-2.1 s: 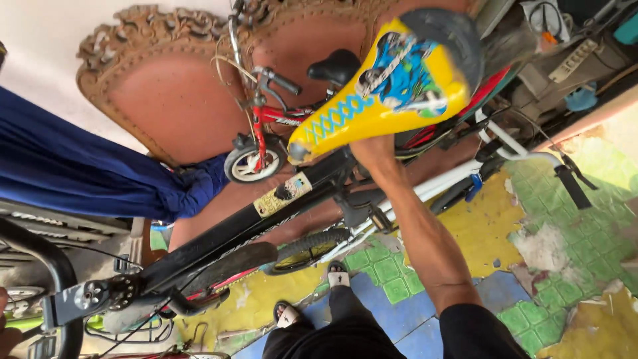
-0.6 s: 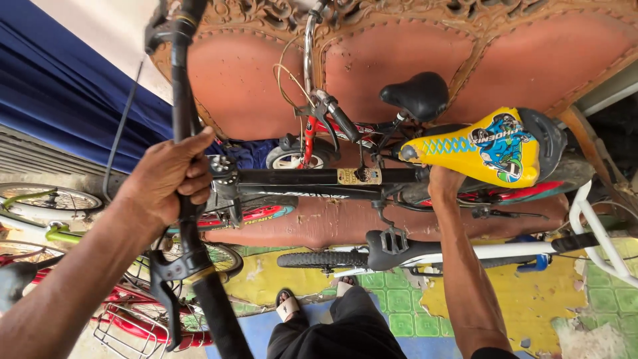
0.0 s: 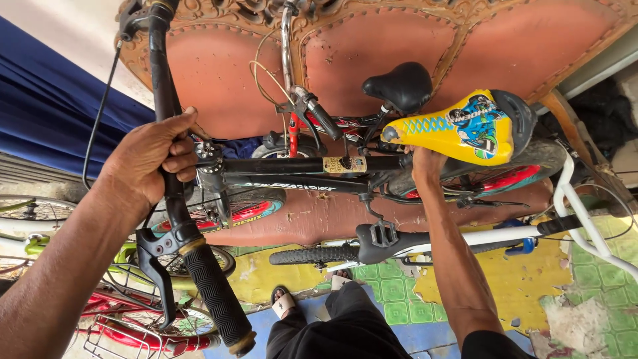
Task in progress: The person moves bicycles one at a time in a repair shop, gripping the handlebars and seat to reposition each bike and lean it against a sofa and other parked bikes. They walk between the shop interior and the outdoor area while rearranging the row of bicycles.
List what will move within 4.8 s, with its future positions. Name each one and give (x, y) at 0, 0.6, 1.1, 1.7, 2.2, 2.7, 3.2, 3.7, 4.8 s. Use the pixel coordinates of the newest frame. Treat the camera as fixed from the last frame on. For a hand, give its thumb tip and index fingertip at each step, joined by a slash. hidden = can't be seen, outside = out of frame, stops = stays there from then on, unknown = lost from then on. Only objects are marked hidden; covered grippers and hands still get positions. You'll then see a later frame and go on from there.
black bicycle with yellow saddle: (343, 168) (345, 167) (341, 168) (338, 178) (338, 186) (314, 193) (316, 193) (321, 185) (325, 178)
left hand: (191, 111)/(176, 126) (186, 105)/(171, 125) (183, 111)/(171, 123) (176, 138)/(164, 158) (186, 172)/(155, 192) (144, 200)/(114, 221) (157, 196)/(128, 212) (172, 170)/(150, 189) (169, 156)/(137, 167)
right hand: (419, 128)/(423, 130) (420, 123)/(411, 134) (415, 128)/(410, 133) (418, 132)/(432, 123) (422, 142)/(431, 134) (400, 141)/(413, 131) (400, 145)/(408, 137) (405, 138)/(415, 128) (398, 136)/(395, 137)

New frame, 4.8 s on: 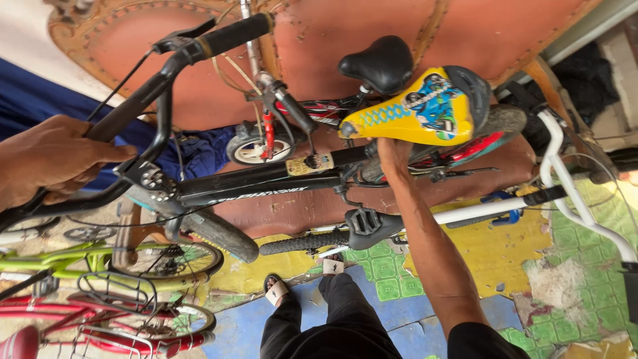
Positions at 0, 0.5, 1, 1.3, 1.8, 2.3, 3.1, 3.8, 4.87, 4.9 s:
black bicycle with yellow saddle: (307, 168) (309, 163) (305, 164) (307, 166) (303, 167) (302, 167) (312, 167) (320, 162) (314, 167) (314, 167)
right hand: (382, 116)/(379, 116) (381, 139)/(384, 130) (517, 103)/(491, 122) (466, 125)/(454, 131) (476, 134)/(430, 150) (463, 123)/(450, 134) (493, 112)/(469, 136) (457, 144)/(471, 136) (512, 117)/(488, 135) (510, 116)/(487, 133)

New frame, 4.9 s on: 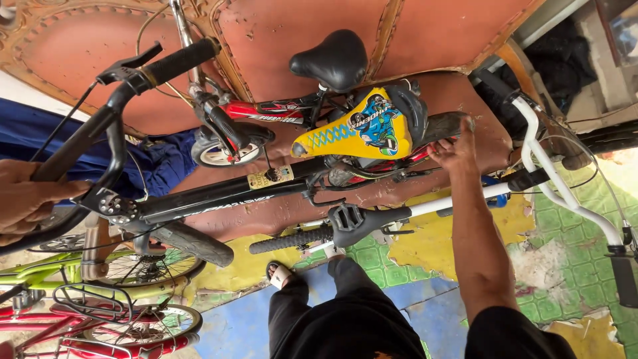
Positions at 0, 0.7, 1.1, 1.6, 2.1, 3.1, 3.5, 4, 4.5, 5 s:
black bicycle with yellow saddle: (271, 179) (276, 178) (277, 180) (279, 179) (280, 182) (269, 181) (290, 169) (283, 174) (287, 181) (293, 168)
left hand: (82, 192)/(58, 205) (103, 188)/(65, 181) (105, 182)/(57, 193) (94, 169)/(62, 198) (90, 176)/(60, 202) (108, 158)/(60, 148) (189, 233)/(166, 234) (138, 187)/(133, 187) (125, 188)/(124, 187) (125, 158)/(118, 157)
right hand: (469, 114)/(449, 131) (445, 141)/(442, 134) (380, 187)/(381, 185) (331, 205)/(340, 204) (332, 199)/(340, 203) (422, 150)/(444, 129) (429, 93)/(429, 85) (416, 84)/(411, 78) (427, 98)/(425, 97) (445, 94)/(445, 90)

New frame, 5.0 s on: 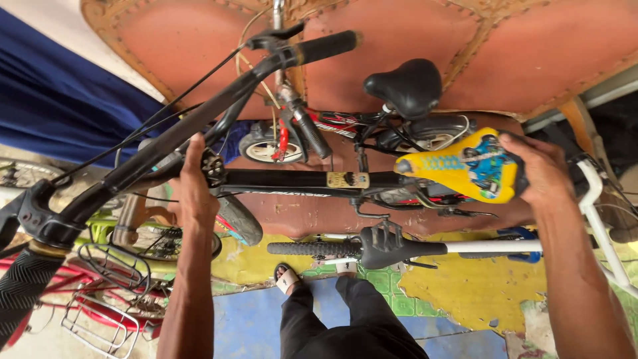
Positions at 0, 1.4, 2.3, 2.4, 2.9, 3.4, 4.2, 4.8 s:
black bicycle with yellow saddle: (345, 181) (349, 181) (347, 188) (345, 184) (344, 177) (347, 178) (344, 167) (234, 172)
left hand: (197, 139)/(185, 136) (178, 180)/(178, 176) (177, 193)/(151, 200) (173, 184)/(139, 189) (159, 167)/(152, 173) (174, 152)/(161, 156) (193, 157)/(141, 140) (244, 231)/(192, 216)
right hand: (506, 139)/(505, 135) (508, 143)/(506, 141) (509, 144)/(507, 142) (507, 136)/(505, 135) (508, 124)/(505, 123) (508, 131)/(505, 130) (530, 116)/(512, 121) (550, 146)/(526, 148)

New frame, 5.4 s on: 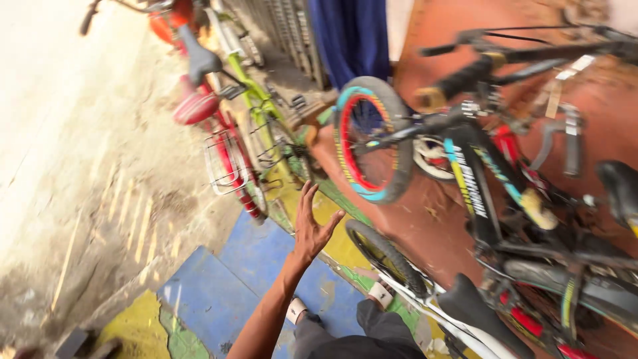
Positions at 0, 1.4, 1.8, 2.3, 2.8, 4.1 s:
left hand: (342, 213)/(315, 185) (133, 202)/(108, 195) (136, 154)/(115, 147) (136, 94)/(121, 82) (100, 43)/(82, 33) (114, 40)/(110, 49)

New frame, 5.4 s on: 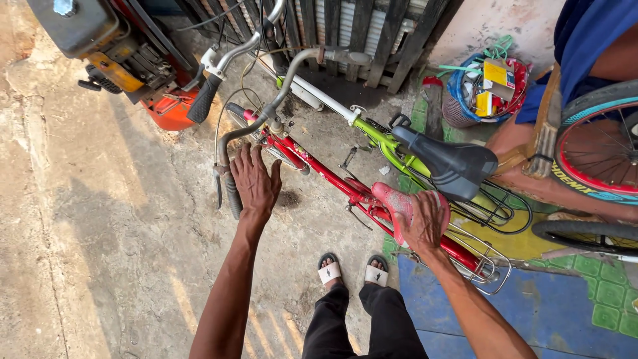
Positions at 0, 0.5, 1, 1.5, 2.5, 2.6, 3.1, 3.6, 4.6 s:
red bicycle with pink saddle: (359, 194) (354, 195) (365, 202) (360, 202) (350, 200) (349, 201) (361, 223) (371, 243) (398, 288)
left hand: (277, 160)/(256, 145) (267, 161)/(246, 139) (389, 197)/(372, 175) (395, 186)/(380, 182) (376, 195)/(365, 194) (376, 195)/(366, 195) (390, 223)/(382, 221) (403, 274)/(391, 264) (462, 348)/(450, 344)
right hand: (396, 212)/(412, 190) (428, 207)/(448, 196) (447, 213)/(441, 215) (494, 262)/(511, 270) (504, 282)/(490, 301) (507, 286)/(493, 304) (525, 327)/(510, 347) outside outside

